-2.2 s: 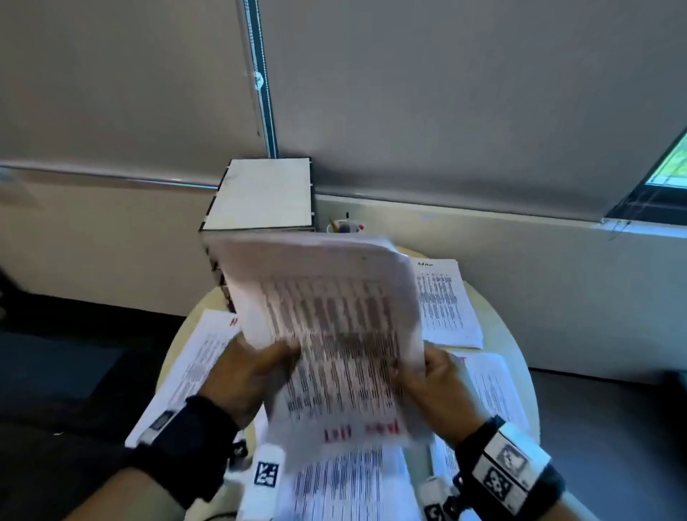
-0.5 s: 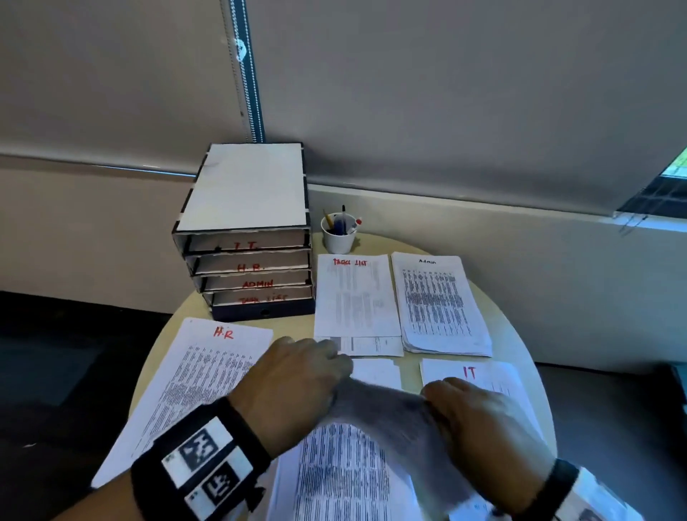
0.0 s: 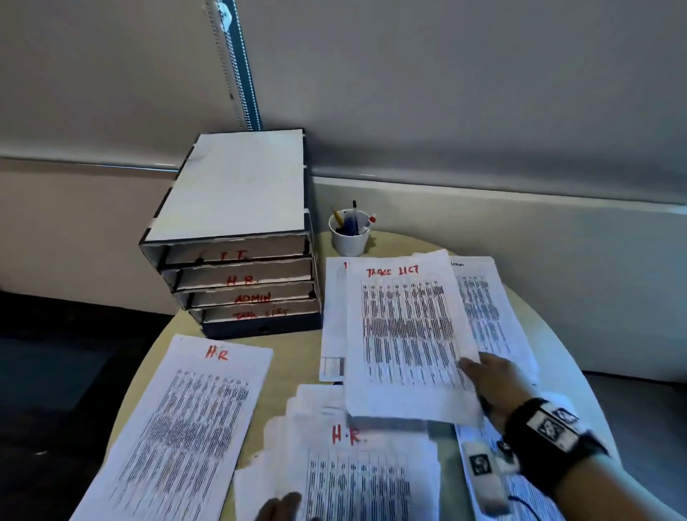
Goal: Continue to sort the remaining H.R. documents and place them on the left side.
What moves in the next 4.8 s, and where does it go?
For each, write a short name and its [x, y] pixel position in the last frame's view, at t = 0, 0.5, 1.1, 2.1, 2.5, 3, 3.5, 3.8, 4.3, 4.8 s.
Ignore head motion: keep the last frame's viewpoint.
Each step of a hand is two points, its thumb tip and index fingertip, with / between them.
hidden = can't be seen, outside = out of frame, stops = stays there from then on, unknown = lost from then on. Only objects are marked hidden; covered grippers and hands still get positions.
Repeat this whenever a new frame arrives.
Task List papers: [410, 335] [370, 319] stops
H.R. papers: [357, 478] [357, 478] [357, 478] outside outside outside outside outside outside outside
right hand: [460, 365]/[461, 371] [416, 320]/[437, 313] outside outside outside outside outside outside outside outside/[444, 518]

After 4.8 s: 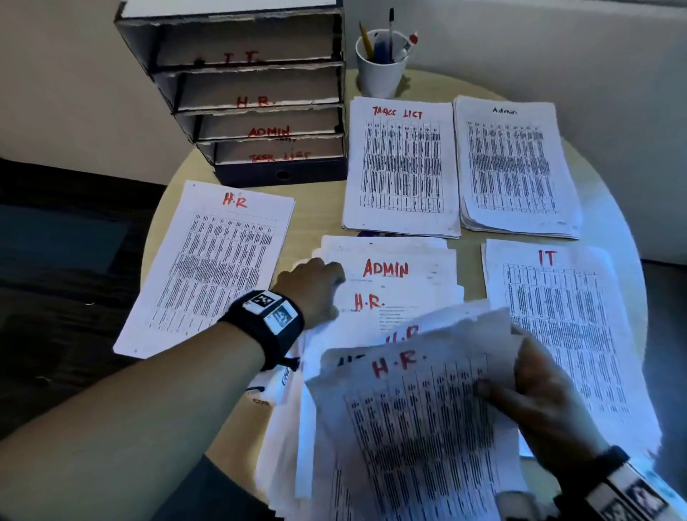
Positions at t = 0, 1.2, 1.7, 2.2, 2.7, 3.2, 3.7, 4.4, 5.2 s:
H.R. papers: [421, 428] hidden [421, 421] [431, 421] [429, 381] [394, 359] [416, 398] [401, 228] [409, 274]
left hand: [338, 311]/[340, 283] [326, 298]/[332, 283] [365, 328]/[368, 331] [334, 399]/[355, 366] [350, 321]/[335, 304] [332, 336]/[322, 318] [332, 274]/[341, 270] [322, 257]/[294, 199] [297, 289]/[305, 235]

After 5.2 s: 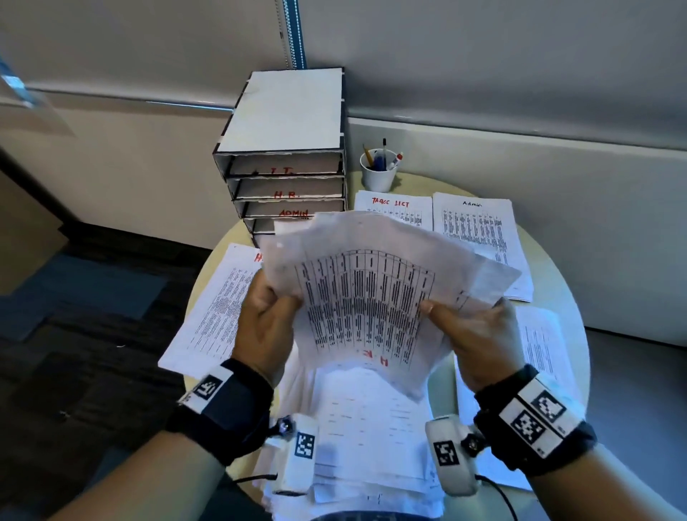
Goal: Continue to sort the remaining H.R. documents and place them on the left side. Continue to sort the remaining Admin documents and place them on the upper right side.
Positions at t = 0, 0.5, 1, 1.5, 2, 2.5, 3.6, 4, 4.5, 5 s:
H.R. papers: [367, 301] [368, 307] [346, 291] [372, 313] [350, 364] [381, 348] [357, 330] [346, 357] [227, 316] [218, 306]
left hand: [298, 302]/[305, 272] [320, 286]/[321, 275] [276, 285]/[279, 294] [259, 317]/[261, 300] [276, 369]/[281, 349] [319, 300]/[318, 297] [326, 323]/[322, 307] [253, 309]/[250, 260] [181, 354]/[184, 348] [204, 343]/[200, 365]
right hand: [423, 307]/[430, 288] [419, 309]/[435, 282] [438, 339]/[427, 326] [458, 317]/[470, 341] [432, 379]/[436, 352] [408, 330]/[404, 333] [400, 352]/[399, 339] [404, 325]/[396, 329] [367, 301]/[369, 276] [358, 411]/[381, 425]

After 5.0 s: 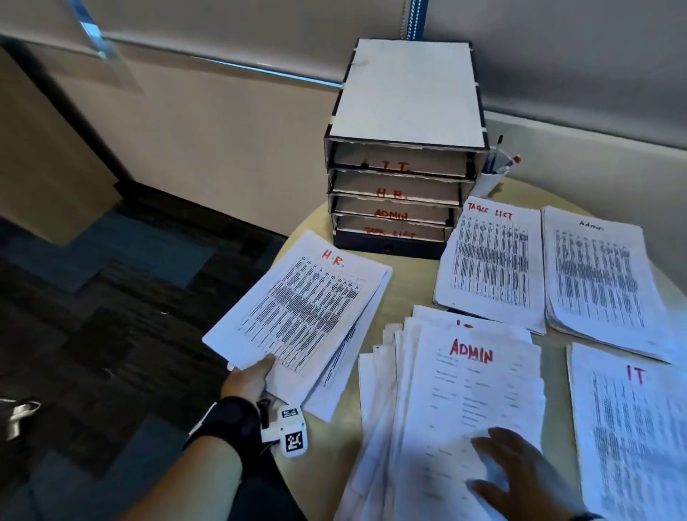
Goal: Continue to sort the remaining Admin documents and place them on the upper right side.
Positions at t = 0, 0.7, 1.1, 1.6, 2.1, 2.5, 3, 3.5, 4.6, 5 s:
H.R. papers: [297, 312] [320, 316] stops
Admin papers: [467, 424] [467, 424] [467, 424] [482, 440] [489, 501] outside outside [511, 514] [493, 512] [510, 515]
left hand: [280, 352]/[270, 372] [289, 380]/[279, 365] [442, 352]/[422, 333] [432, 361]/[434, 370] [424, 359]/[426, 352] [435, 372]/[421, 340] [450, 363]/[440, 359] [473, 418]/[481, 410] [431, 349]/[427, 325] [441, 367]/[427, 376]
right hand: [468, 476]/[480, 487] [500, 484]/[494, 449] [505, 502]/[497, 440] [510, 499]/[500, 447] [569, 464]/[561, 455] [596, 498]/[568, 474] [594, 490]/[573, 472] [565, 446]/[569, 425] [544, 468]/[549, 451] [564, 473]/[570, 463]

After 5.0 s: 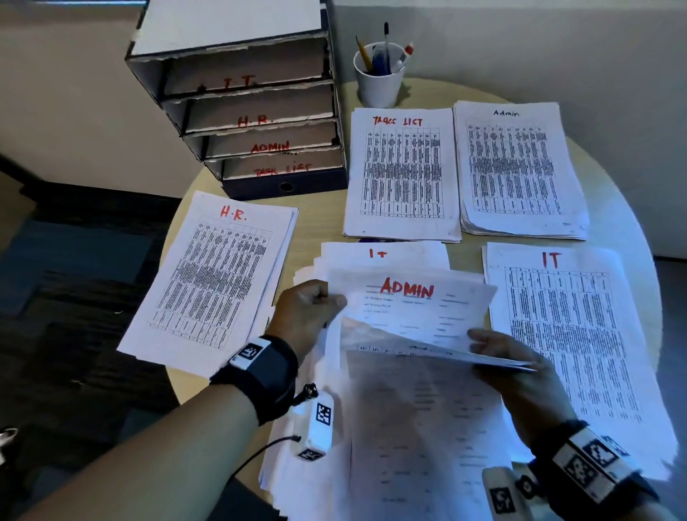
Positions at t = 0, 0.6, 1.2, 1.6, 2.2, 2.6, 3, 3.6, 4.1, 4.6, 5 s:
Admin papers: [427, 424] [423, 419] [426, 418] [429, 429] [421, 418] [430, 439] [437, 423] [434, 428] [435, 423] [403, 347] [383, 345]
left hand: [342, 301]/[325, 315] [315, 293]/[314, 308] [330, 317]/[331, 323] [340, 329]/[336, 336] [324, 281]/[322, 260] [328, 274]/[333, 266] [329, 275]/[315, 286] [316, 281]/[317, 285] [324, 339]/[329, 326] [359, 348]/[364, 325] [326, 338]/[317, 350]
right hand: [474, 373]/[477, 363] [472, 371]/[481, 364] [465, 372]/[464, 333] [471, 389]/[469, 373] [456, 367]/[472, 310] [473, 378]/[471, 377] [468, 338]/[470, 344] [507, 401]/[481, 358] [476, 378]/[477, 363] [442, 333]/[446, 312] [487, 293]/[558, 214]

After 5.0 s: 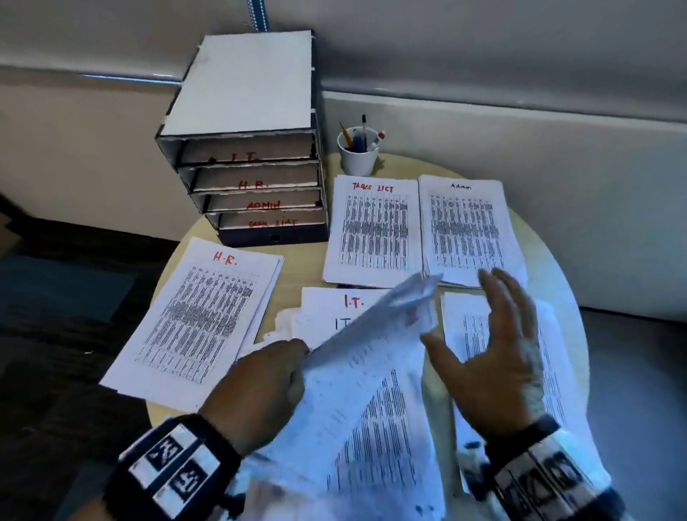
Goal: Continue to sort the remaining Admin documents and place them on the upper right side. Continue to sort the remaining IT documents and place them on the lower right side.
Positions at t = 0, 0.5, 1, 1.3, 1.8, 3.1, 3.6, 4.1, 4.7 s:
Admin papers: [349, 376] [378, 356] [365, 306] [360, 355] [336, 310] [428, 304] [481, 225] [468, 233] [468, 233]
left hand: [301, 368]/[293, 377] [258, 315]/[221, 245] [324, 344]/[300, 304] [327, 352]/[318, 328] [306, 313]/[300, 298] [385, 293]/[390, 284] [313, 354]/[316, 337] [329, 418]/[342, 363] [321, 359]/[313, 312]
right hand: [428, 331]/[473, 273] [449, 341]/[459, 345] [417, 355]/[430, 347] [413, 357]/[419, 355] [425, 369]/[425, 365] [496, 366]/[492, 361] [524, 257]/[522, 256] [497, 256]/[511, 248] [373, 503]/[366, 443]

